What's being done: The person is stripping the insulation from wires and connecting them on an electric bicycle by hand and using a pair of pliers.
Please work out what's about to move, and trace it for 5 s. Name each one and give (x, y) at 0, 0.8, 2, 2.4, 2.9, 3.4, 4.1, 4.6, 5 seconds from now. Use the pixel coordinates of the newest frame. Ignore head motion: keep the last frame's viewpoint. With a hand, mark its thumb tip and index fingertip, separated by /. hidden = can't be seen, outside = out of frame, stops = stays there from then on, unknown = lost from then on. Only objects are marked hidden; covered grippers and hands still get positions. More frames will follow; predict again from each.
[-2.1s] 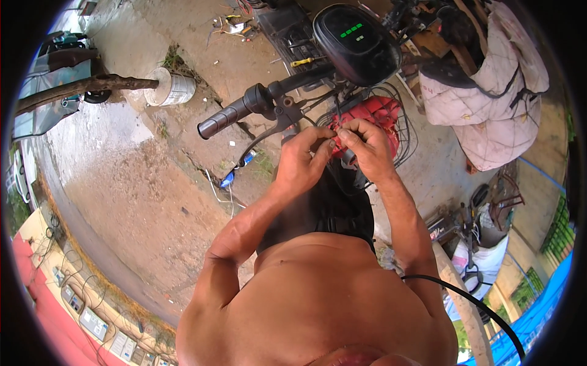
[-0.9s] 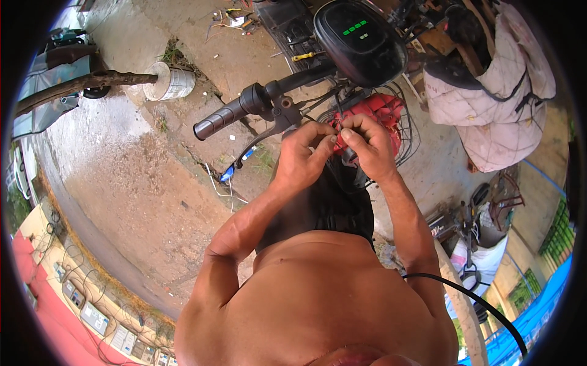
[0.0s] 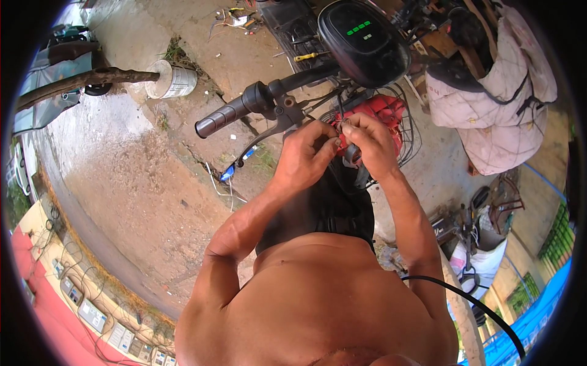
black electrical tape roll: (351, 154) (341, 147) (361, 181) (356, 141) (380, 146) (365, 175) (365, 127) (346, 135) (345, 134)
thin black electrical wires: (338, 134) (333, 128) (336, 139) (332, 134) (335, 140) (335, 136) (337, 132) (339, 112) (330, 109)
left hand: (334, 142)/(331, 138) (330, 138)/(326, 142) (331, 140)/(333, 138) (331, 142)/(330, 137) (329, 141)/(335, 141) (326, 138)/(333, 134) (326, 144)/(331, 136) (331, 132)/(334, 124) (319, 145)/(333, 128)
right hand: (344, 128)/(343, 131) (342, 116)/(339, 120) (350, 151)/(347, 157) (336, 135)/(341, 129) (391, 112)/(385, 122) (365, 142)/(364, 145) (348, 115)/(351, 111) (351, 102)/(346, 100) (338, 108)/(338, 103)

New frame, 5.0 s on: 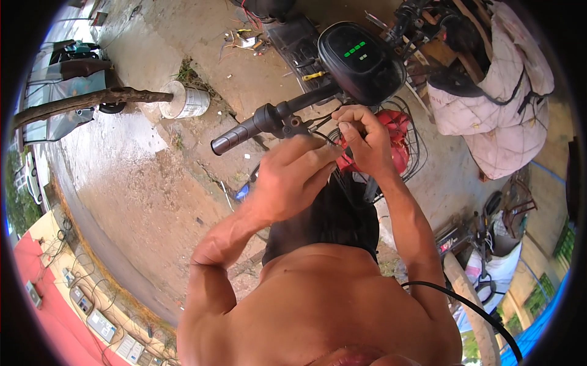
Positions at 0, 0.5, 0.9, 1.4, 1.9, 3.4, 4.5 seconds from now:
black electrical tape roll: (351, 149) (353, 147) (354, 148) (354, 125) (344, 144) hidden hidden
thin black electrical wires: (337, 126) (343, 117) (345, 118) (343, 116) (345, 114) (350, 126) hidden
left hand: (326, 161)/(338, 144) (331, 127)/(342, 120) (334, 119)/(340, 113) (336, 117)/(337, 112) (340, 109)/(340, 103) (214, 105)/(214, 110) (237, 61)/(236, 65)
right hand: (344, 125)/(344, 120) (343, 124)/(342, 114) (343, 123)/(344, 112) (336, 121)/(342, 115) (341, 116)/(344, 113) (357, 130)/(359, 123) (380, 181)/(394, 176)

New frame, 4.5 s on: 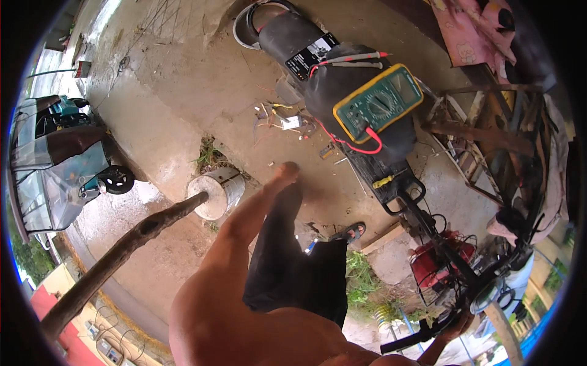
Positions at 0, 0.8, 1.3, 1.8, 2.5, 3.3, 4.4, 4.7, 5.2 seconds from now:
yellow and green handled pliers: (278, 108) (280, 110) (272, 117) (280, 239) (410, 315) outside (415, 341) (412, 326) (425, 347)
thin black electrical wires: hidden hidden hidden hidden (454, 306) (441, 306) (444, 312) stops
left hand: (299, 171)/(298, 176) (291, 121)/(286, 118) (269, 126)/(272, 129) (279, 247)/(285, 235) (386, 330)/(392, 326) outside (404, 334)/(406, 321) (400, 318)/(405, 308) (408, 348)/(414, 321)
right hand: (458, 314)/(466, 310) (488, 298)/(490, 295) (476, 312)/(477, 309) (455, 306)/(453, 305) (450, 309)/(455, 309) (442, 305)/(445, 303) (443, 314)/(446, 314) stops

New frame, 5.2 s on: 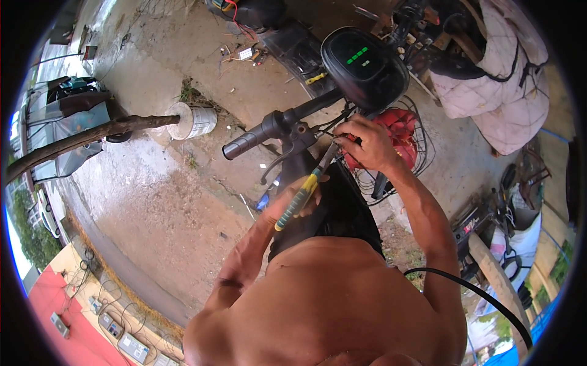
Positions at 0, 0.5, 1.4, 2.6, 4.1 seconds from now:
yellow and green handled pliers: (312, 181) (337, 166) (335, 167) (307, 185) (319, 169)
left hand: (289, 187)/(322, 176) (322, 177)/(331, 166) (319, 153)/(340, 158) (318, 194)/(327, 183) (323, 198)/(321, 169)

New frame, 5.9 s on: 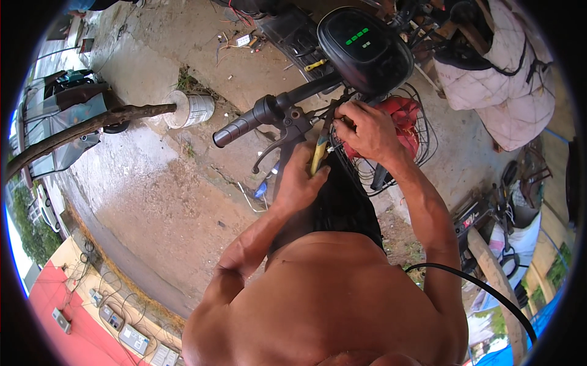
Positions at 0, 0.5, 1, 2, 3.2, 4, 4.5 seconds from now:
yellow and green handled pliers: (322, 143) (321, 144) (318, 143) (315, 148) (336, 161) (353, 160) (361, 166)
thin black electrical wires: (335, 114) (335, 113) (338, 116) (340, 117) (339, 105) (344, 105) (344, 116)
left hand: (324, 168)/(324, 152) (324, 167)/(317, 153) (314, 166)/(319, 150) (306, 166)/(319, 153) (354, 158)/(353, 141) (359, 151)/(355, 138) (370, 158)/(357, 142)
right hand: (338, 122)/(343, 116) (339, 123)/(344, 117) (340, 123)/(345, 118) (345, 124)/(347, 120) (343, 109)/(346, 105) (348, 107)/(345, 101) (349, 115)/(345, 108)

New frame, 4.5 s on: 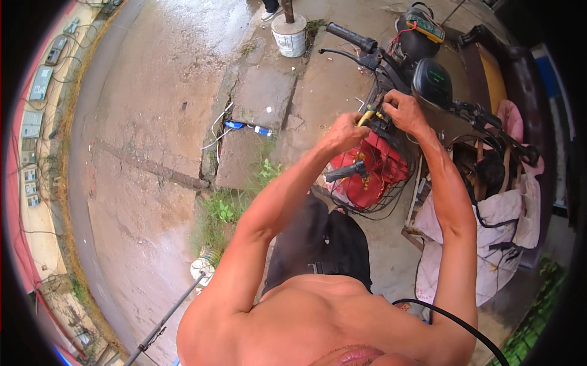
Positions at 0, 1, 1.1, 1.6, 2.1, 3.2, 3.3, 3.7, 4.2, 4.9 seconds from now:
yellow and green handled pliers: (369, 113) (346, 147) (355, 164) (379, 186) (378, 182) stops
left hand: (367, 132)/(368, 123) (345, 160)/(349, 148) (347, 180)/(350, 168) (372, 197)/(373, 190) (377, 171)/(376, 167) (379, 105)/(378, 103) (379, 106)/(380, 107) stops

